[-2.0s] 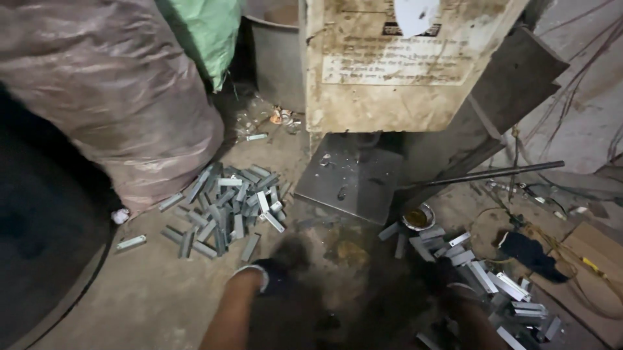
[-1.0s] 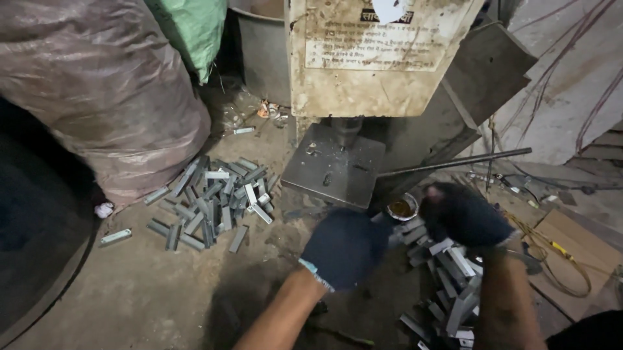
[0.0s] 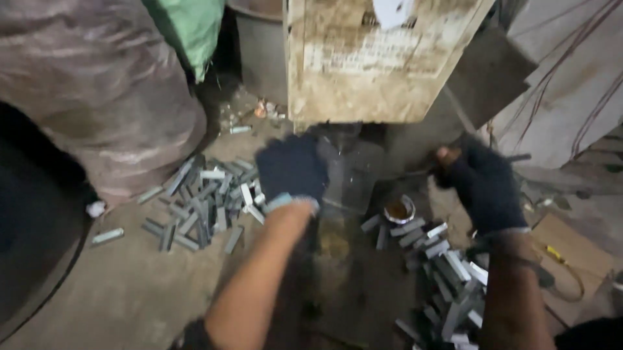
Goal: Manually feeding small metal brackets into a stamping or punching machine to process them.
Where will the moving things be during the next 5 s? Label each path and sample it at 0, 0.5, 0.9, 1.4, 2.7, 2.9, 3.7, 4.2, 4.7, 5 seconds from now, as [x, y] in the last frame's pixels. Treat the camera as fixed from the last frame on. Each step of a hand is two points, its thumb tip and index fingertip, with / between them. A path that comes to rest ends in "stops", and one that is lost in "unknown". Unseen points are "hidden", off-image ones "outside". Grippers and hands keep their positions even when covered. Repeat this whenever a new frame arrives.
long dark metal lever rod: [454, 167] [453, 166] [440, 186] [434, 189] [453, 164] [451, 162] [438, 180] [446, 178] [429, 187] [419, 193]
small silver metal bracket: [334, 157] [344, 165] [342, 163] [330, 155] [328, 155] [337, 151] [337, 160] [331, 160] stops
left hand: [322, 159]/[319, 153] [350, 176]/[338, 169] [344, 172]/[334, 168] [315, 147]/[319, 140] [318, 160]/[315, 147] [325, 166]/[328, 160] [326, 168]/[329, 150] [321, 172]/[321, 157] [316, 160]/[319, 128] [325, 162]/[318, 140]
right hand: [441, 154]/[444, 173] [435, 169]/[440, 162] [425, 179]/[431, 192] [421, 181]/[429, 195] [426, 170]/[443, 164] [425, 169]/[443, 160] [422, 179]/[442, 180] [422, 188]/[438, 180] [406, 202]/[426, 186] [400, 208]/[419, 197]

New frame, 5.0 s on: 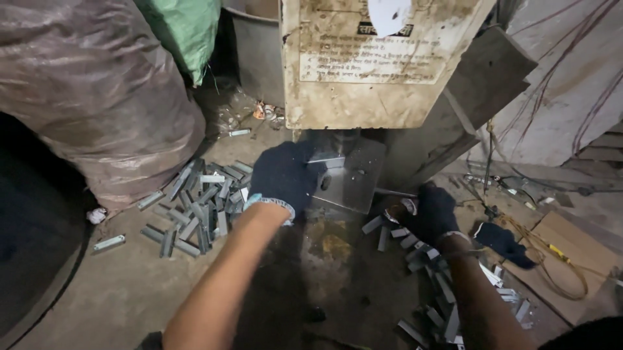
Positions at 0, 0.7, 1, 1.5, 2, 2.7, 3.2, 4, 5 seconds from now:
long dark metal lever rod: [417, 196] [440, 178] [448, 175] [448, 175] [448, 176] [423, 193] [409, 201] [450, 171] [450, 169]
small silver metal bracket: [325, 163] [320, 157] [320, 159] [298, 162] [326, 169] [325, 163] [331, 162] [326, 159] [331, 179]
left hand: [322, 168]/[315, 146] [312, 167]/[310, 140] [314, 169]/[298, 130] [294, 161]/[284, 127] [338, 173]/[325, 131] [329, 174]/[322, 136] [335, 168]/[319, 148] [338, 166]/[322, 150] [329, 178]/[314, 178]
right hand: [398, 211]/[417, 200] [430, 191]/[440, 182] [433, 187]/[446, 174] [428, 189]/[445, 179] [431, 189]/[445, 172] [409, 205]/[428, 194] [397, 217]/[413, 202] [431, 187]/[443, 172] [420, 187]/[428, 170]

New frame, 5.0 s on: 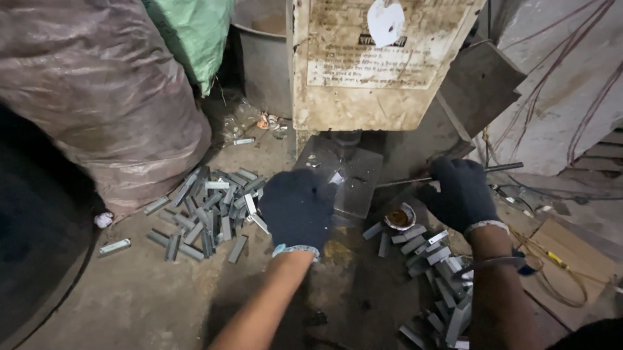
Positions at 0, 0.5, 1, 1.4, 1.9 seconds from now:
long dark metal lever rod: [449, 175] [423, 197] [411, 202] [403, 207] [451, 176]
small silver metal bracket: [334, 182] [338, 174] [327, 168] [328, 165] [328, 162]
left hand: [333, 181]/[318, 181] [327, 177]/[329, 174] [312, 164]/[316, 150] [313, 159]/[313, 152] [313, 158]/[314, 148]
right hand: [419, 192]/[427, 176] [408, 206]/[414, 196] [395, 214]/[409, 203] [386, 222]/[401, 210] [421, 192]/[420, 182]

